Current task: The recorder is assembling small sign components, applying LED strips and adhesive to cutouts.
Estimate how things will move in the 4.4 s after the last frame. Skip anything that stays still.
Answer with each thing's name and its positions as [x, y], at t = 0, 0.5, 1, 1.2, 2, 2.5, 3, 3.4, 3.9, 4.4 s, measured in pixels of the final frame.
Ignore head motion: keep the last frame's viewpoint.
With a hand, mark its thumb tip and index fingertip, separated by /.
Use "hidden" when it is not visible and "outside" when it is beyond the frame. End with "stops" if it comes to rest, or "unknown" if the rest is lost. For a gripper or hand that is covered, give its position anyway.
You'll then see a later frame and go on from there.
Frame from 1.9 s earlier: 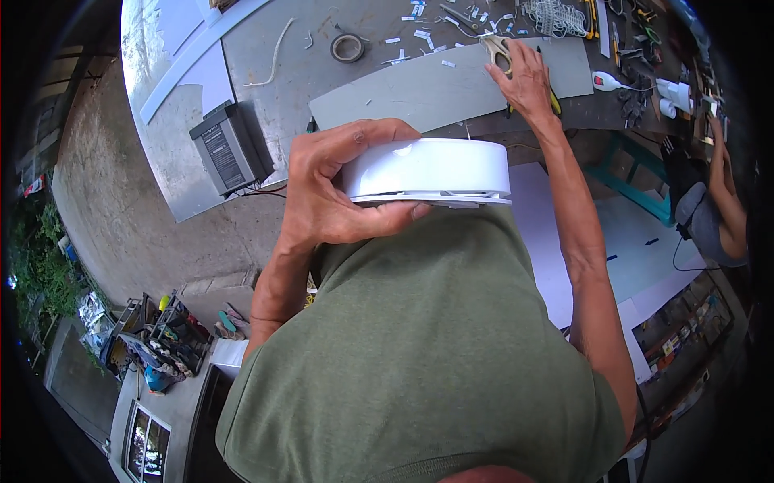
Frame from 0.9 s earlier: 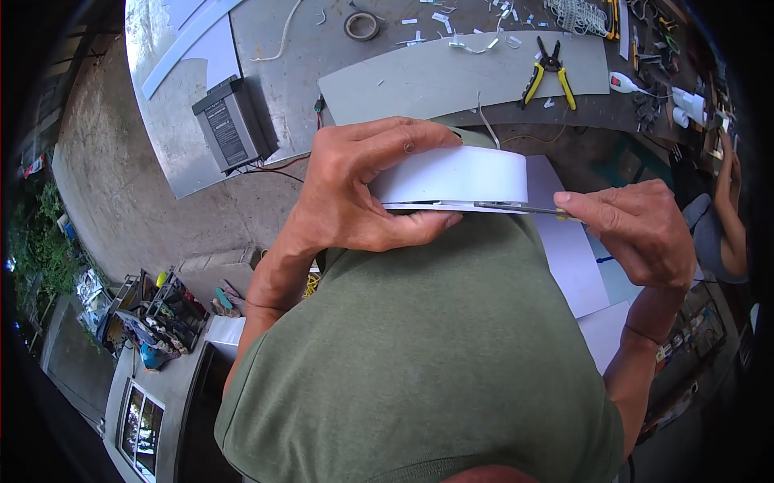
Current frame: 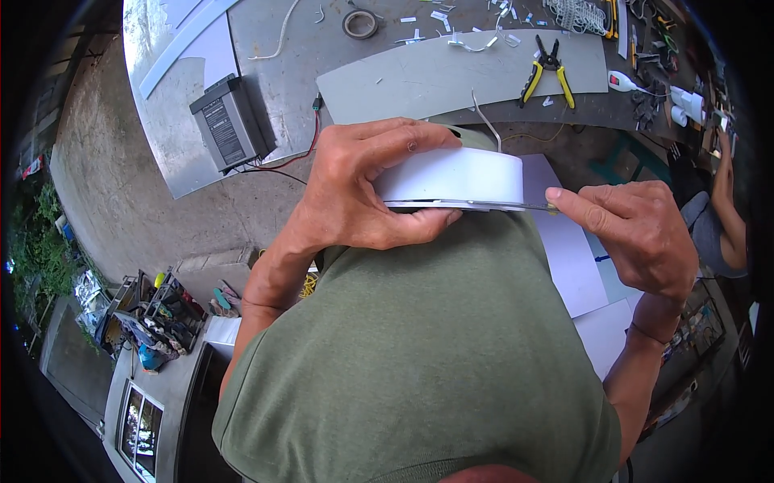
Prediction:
white sign letter with tan face and wire lead: [449, 179] [442, 157] [418, 83] [451, 78] [450, 64] [442, 54] [440, 61] [430, 39] [448, 46] [472, 70]
cream-handled scissors: [550, 209] [548, 62] [514, 66] [575, 92] stops
left hand: [442, 212]/[453, 145] [427, 191]/[434, 121] [395, 80]/[394, 56] [428, 74]/[422, 49] [423, 51]/[426, 45] [420, 27]/[429, 64] [416, 39]/[422, 68] [400, 27]/[416, 54] [412, 36]/[418, 50] [436, 127]/[419, 50]
right hand: [595, 219]/[556, 193] [572, 98]/[551, 58] [505, 60]/[507, 32] [494, 34]/[459, 16] [452, 36]/[435, 17] outside/[449, 30] [465, 30]/[451, 47] [489, 25]/[477, 15] [470, 74]/[474, 28] [510, 109]/[511, 45]

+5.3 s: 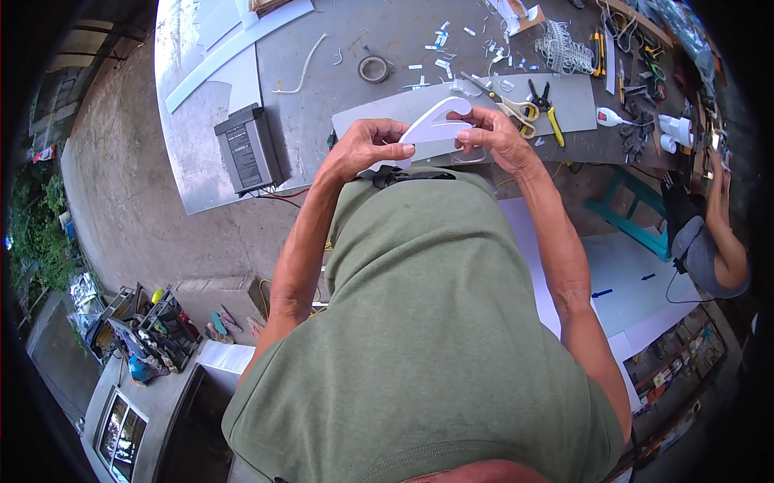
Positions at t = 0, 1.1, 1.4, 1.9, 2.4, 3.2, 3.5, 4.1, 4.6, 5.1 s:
white sign letter with tan face and wire lead: [433, 126] [405, 124] [400, 124] [404, 126] [401, 127] [407, 127] [402, 129] [399, 123] [415, 123] [415, 119]
left hand: [413, 154]/[412, 137] [390, 160]/[398, 136] [400, 146]/[385, 120] [401, 135]/[390, 121] [399, 137]/[388, 123] [406, 130]/[392, 120] [372, 128]/[365, 118] [376, 151]/[366, 142] [393, 151]/[383, 144] [313, 152]/[316, 150]
right hand: [462, 134]/[450, 119] [446, 69]/[436, 60] [443, 103]/[444, 108] [421, 113]/[421, 122] [421, 114]/[418, 127] [423, 111]/[425, 123] [448, 114]/[443, 123] [425, 118]/[429, 126] [440, 112]/[441, 122] [475, 58]/[479, 54]

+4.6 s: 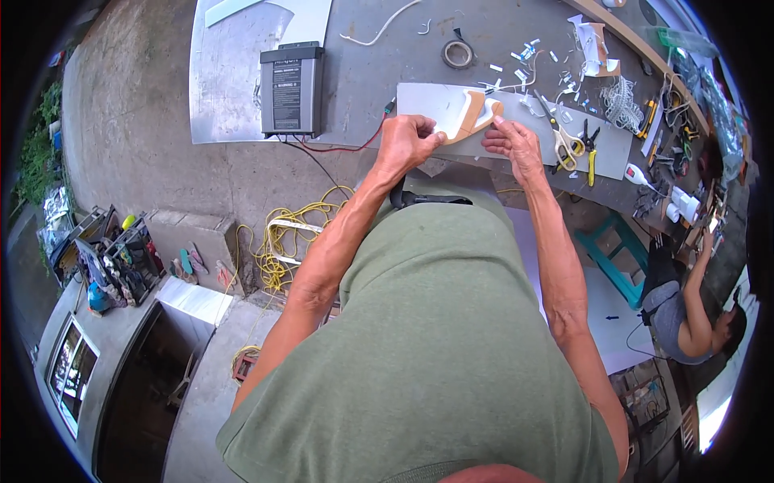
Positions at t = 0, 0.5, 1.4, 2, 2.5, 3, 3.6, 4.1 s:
left hand: [442, 138]/[431, 127] [362, 113]/[364, 112] [531, 73]/[529, 63] [525, 91]/[519, 93] [541, 99]/[540, 93] [533, 114]/[529, 105] [528, 126]/[525, 118] [524, 138]/[526, 127]
right hand: [499, 117]/[491, 125] [543, 79]/[546, 76] [528, 77]/[530, 76] [537, 94]/[537, 81] [549, 98]/[547, 91] [546, 110]/[546, 118] [539, 130]/[542, 123] [537, 134]/[527, 141]

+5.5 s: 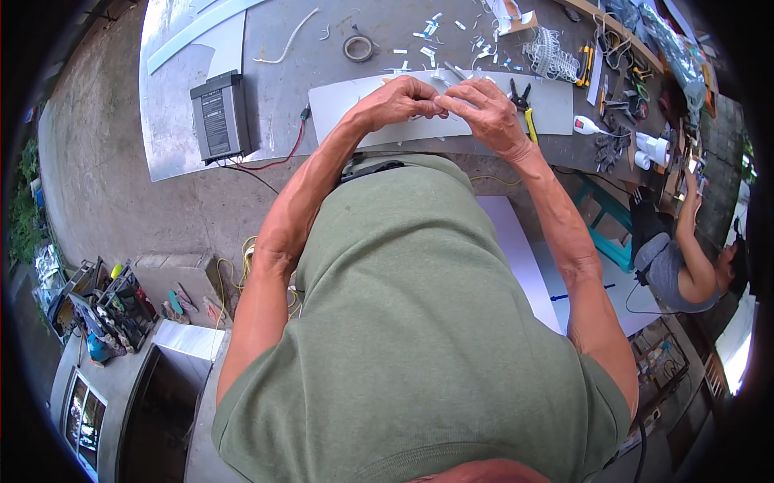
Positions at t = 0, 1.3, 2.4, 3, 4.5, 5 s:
left hand: [445, 111]/[444, 114] [440, 115]/[439, 111] [444, 116]/[441, 114] [446, 125]/[442, 118] [346, 84]/[348, 68] [332, 97]/[334, 93]
right hand: [462, 107]/[441, 97] [469, 106]/[461, 93] [459, 114]/[448, 102] [454, 121]/[454, 114] [359, 86]/[352, 87] [341, 101]/[342, 98]

